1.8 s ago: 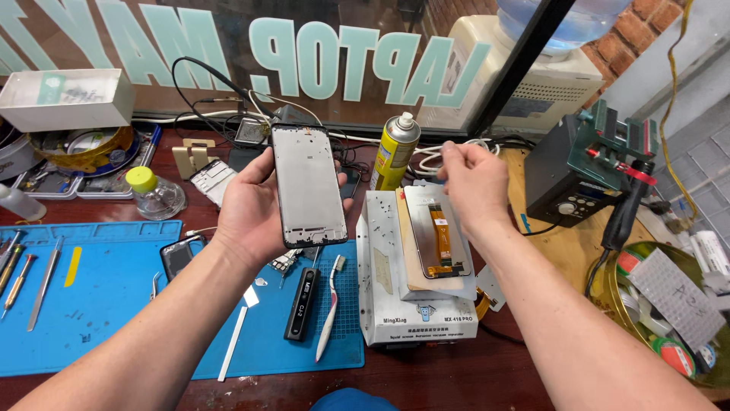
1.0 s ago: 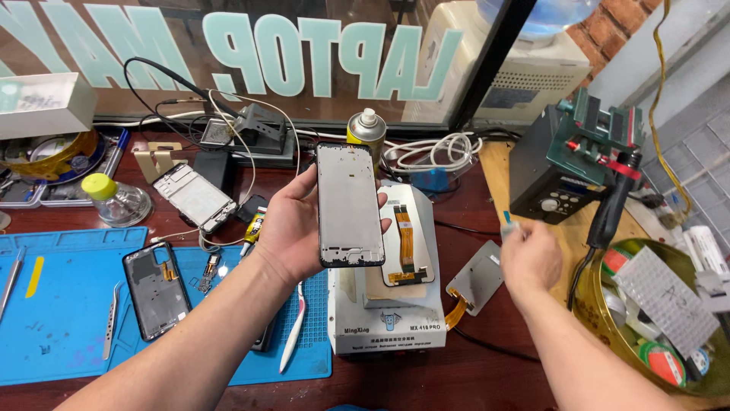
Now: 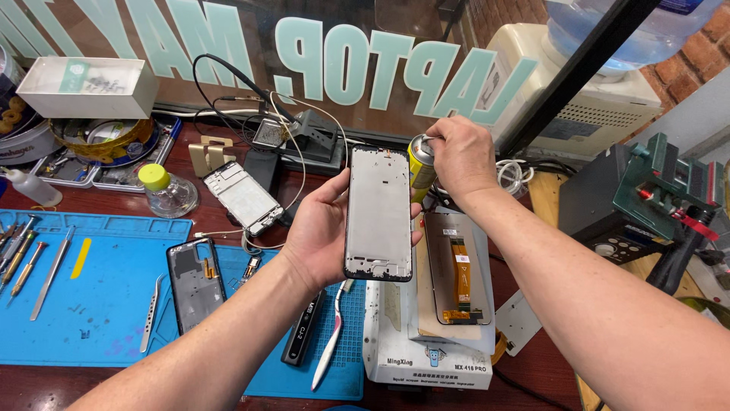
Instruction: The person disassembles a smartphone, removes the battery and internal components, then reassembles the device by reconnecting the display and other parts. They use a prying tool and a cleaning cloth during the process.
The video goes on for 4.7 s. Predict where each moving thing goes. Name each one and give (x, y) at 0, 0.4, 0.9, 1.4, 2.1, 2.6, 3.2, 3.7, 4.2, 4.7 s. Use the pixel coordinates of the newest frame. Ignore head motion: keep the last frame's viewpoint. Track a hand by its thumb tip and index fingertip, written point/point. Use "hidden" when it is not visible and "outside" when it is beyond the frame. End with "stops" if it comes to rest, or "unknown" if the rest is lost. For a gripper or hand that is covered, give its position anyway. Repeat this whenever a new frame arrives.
phone frame with silver plate: (379, 213) (383, 218) (370, 223) (371, 225) (370, 229) (374, 223) (386, 225) (392, 229) (385, 235) (380, 241)
small gray cleaning cloth: (431, 138) (395, 171) (375, 193) (391, 206) (390, 212) (449, 198) (525, 294) (522, 312) stops
left hand: (352, 168)/(407, 176) (353, 172)/(400, 176) (345, 171)/(384, 174) (340, 179)/(380, 181) (340, 182)/(379, 184) (346, 178)/(391, 179) (358, 183)/(412, 185) (364, 185)/(416, 187) (358, 191)/(409, 195) (355, 198)/(402, 200)
right hand: (434, 138)/(431, 134) (402, 158)/(401, 150) (376, 188)/(374, 181) (392, 196)/(392, 192) (394, 195)/(398, 192) (463, 171)/(458, 168) (531, 280)/(535, 281) (511, 252)/(510, 252) (425, 284)/(477, 221) (453, 253)/(482, 230)

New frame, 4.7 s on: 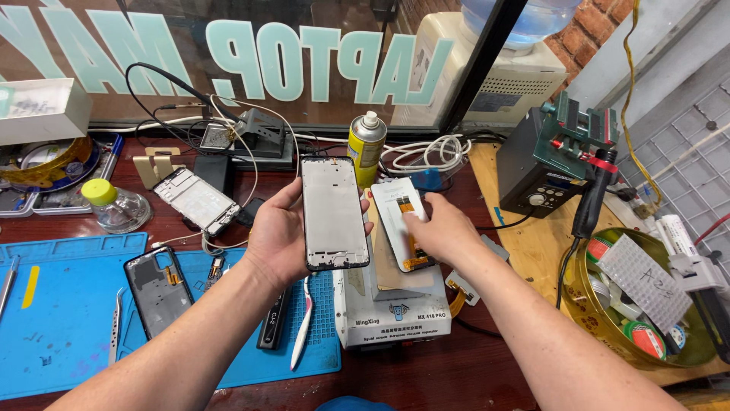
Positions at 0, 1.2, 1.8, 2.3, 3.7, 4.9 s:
phone frame with silver plate: (334, 213) (332, 179) (334, 166) (332, 162) (350, 165) (372, 184)
black display panel with orange flex cable: (404, 225) (419, 148) (387, 168) (385, 165) (385, 145) (383, 156)
left hand: (304, 177)/(348, 173) (295, 143)/(340, 136) (297, 131)/(336, 130) (295, 125)/(333, 129) (319, 129)/(337, 140) (344, 152)/(358, 156)
right hand: (404, 217)/(427, 194) (429, 130)/(397, 140) (372, 175)/(380, 156) (374, 178)/(384, 154) (380, 167)/(396, 138) (379, 172)/(391, 145)

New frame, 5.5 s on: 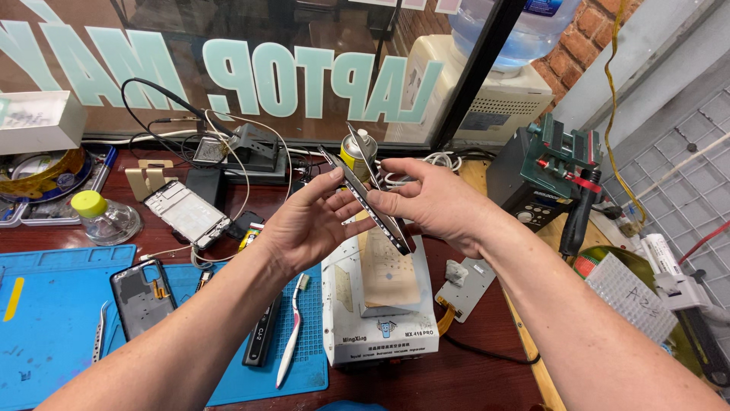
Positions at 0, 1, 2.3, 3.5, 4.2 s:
phone frame with silver plate: (365, 202) (369, 202) (363, 203) (374, 211) (373, 225)
black display panel with orange flex cable: (374, 177) (373, 193) (368, 198) (375, 210) (373, 224)
left hand: (337, 169)/(353, 173) (344, 173)/(358, 178) (339, 174)/(357, 177) (356, 189)/(368, 176) (346, 180)/(361, 177)
right hand: (371, 198)/(379, 167) (364, 208)/(368, 174) (357, 214)/(367, 179) (378, 209)/(392, 181) (387, 213)/(384, 210)

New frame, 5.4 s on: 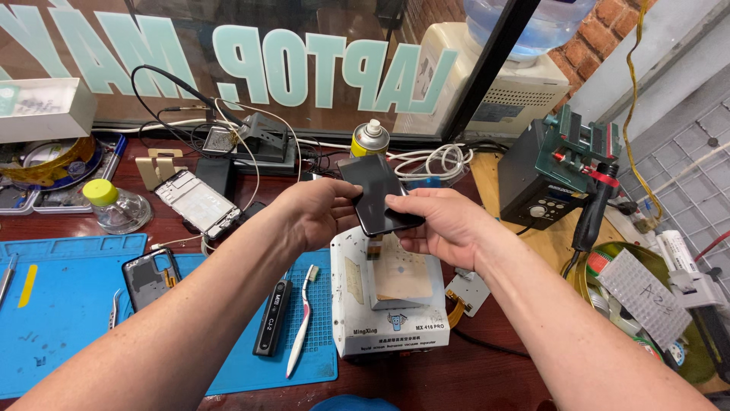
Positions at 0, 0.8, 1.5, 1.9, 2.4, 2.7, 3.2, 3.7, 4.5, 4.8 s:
phone frame with silver plate: (380, 196) (383, 205) (403, 190) (417, 190) (420, 187) (419, 190) (407, 196) (401, 196) (311, 200) (279, 189)
black display panel with orange flex cable: (380, 194) (384, 205) (403, 189) (417, 189) (421, 187) (419, 189) (407, 195) (401, 195) (311, 199) (279, 188)
small gray cleaning cloth: (468, 272) (468, 272) (468, 272) (468, 272) (468, 272) (468, 272) (468, 272) (468, 272) (412, 134) (355, 120)
left hand: (356, 187)/(362, 194) (366, 160)/(364, 153) (289, 118)/(352, 160) (340, 148)/(343, 177) (375, 150)/(386, 176) (363, 150)/(361, 187) (402, 199)/(400, 196) (390, 195)/(397, 193) (304, 202)/(312, 196) (271, 191)/(281, 184)
right hand: (394, 200)/(394, 206) (392, 208)/(384, 204) (416, 191)/(398, 187) (429, 191)/(411, 185) (434, 192)/(414, 183) (433, 192)/(416, 185) (419, 195)/(409, 194) (467, 259)/(471, 240) (418, 131)/(422, 125) (384, 126)/(383, 118)

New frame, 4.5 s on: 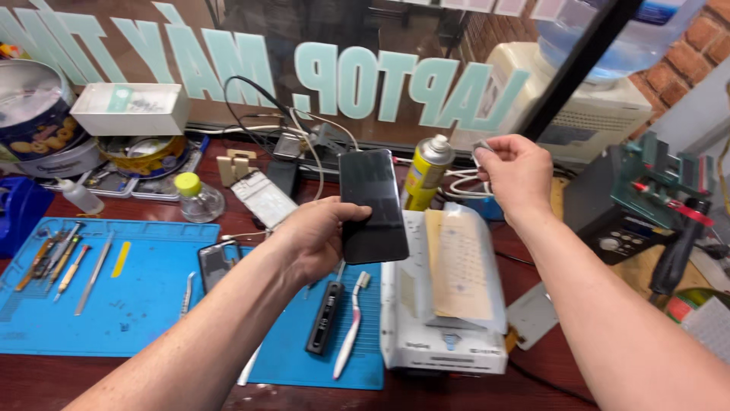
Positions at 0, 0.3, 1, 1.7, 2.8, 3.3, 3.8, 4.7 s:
phone frame with silver plate: (372, 207) (343, 194) (337, 177) (356, 172) (361, 198) (340, 176) (337, 184) (351, 174)
black display panel with orange flex cable: (372, 205) (343, 192) (337, 176) (356, 171) (362, 197) (340, 175) (337, 183) (351, 172)
small gray cleaning cloth: (480, 151) (423, 133) (402, 120) (337, 122) (364, 158) (429, 146) (429, 138) (332, 182)
left hand: (366, 208)/(373, 203) (337, 194)/(346, 189) (327, 176)/(340, 173) (344, 170)/(364, 162) (353, 195)/(376, 188) (332, 175)/(339, 175) (328, 178)/(331, 182) (342, 172)/(354, 181)
right hand: (484, 148)/(489, 142) (449, 141)/(448, 133) (436, 133)/(437, 126) (369, 140)/(372, 138) (389, 165)/(393, 166) (447, 144)/(447, 148) (436, 142)/(438, 139) (362, 182)/(367, 177)

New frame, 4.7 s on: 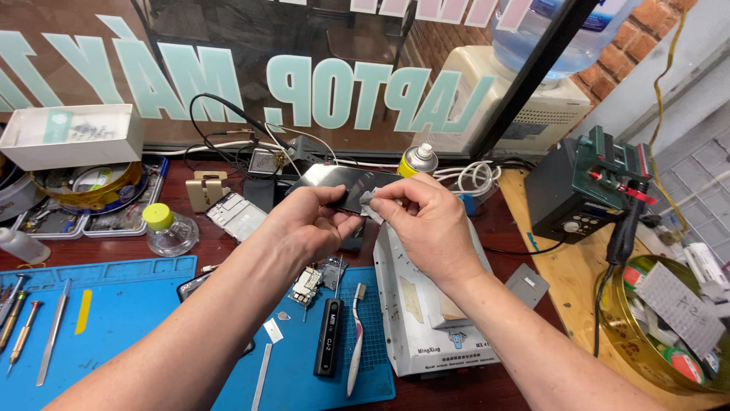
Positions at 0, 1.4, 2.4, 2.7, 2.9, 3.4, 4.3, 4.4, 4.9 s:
phone frame with silver plate: (348, 188) (390, 197) (379, 171) (357, 166) (348, 165) (390, 165) (408, 223) (408, 229) (388, 240)
black display panel with orange flex cable: (348, 186) (390, 197) (379, 170) (357, 165) (348, 163) (390, 164) (408, 223) (408, 229) (388, 240)
small gray cleaning cloth: (371, 204) (441, 169) (426, 230) (428, 219) (398, 229) (395, 218) (446, 237) (446, 241) (427, 224)
left hand: (339, 187)/(351, 195) (389, 197)/(395, 197) (364, 172)/(380, 183) (357, 178)/(359, 179) (351, 171)/(353, 179) (398, 195)/(392, 203) (343, 183)/(341, 210) (360, 194)/(356, 210) (386, 229)/(393, 225)
right hand: (378, 197)/(381, 192) (455, 156)/(453, 157) (426, 196)/(428, 201) (438, 190)/(431, 194) (416, 210)/(407, 210) (416, 186)/(418, 198) (437, 212)/(456, 214) (437, 216)/(449, 219) (436, 200)/(433, 204)

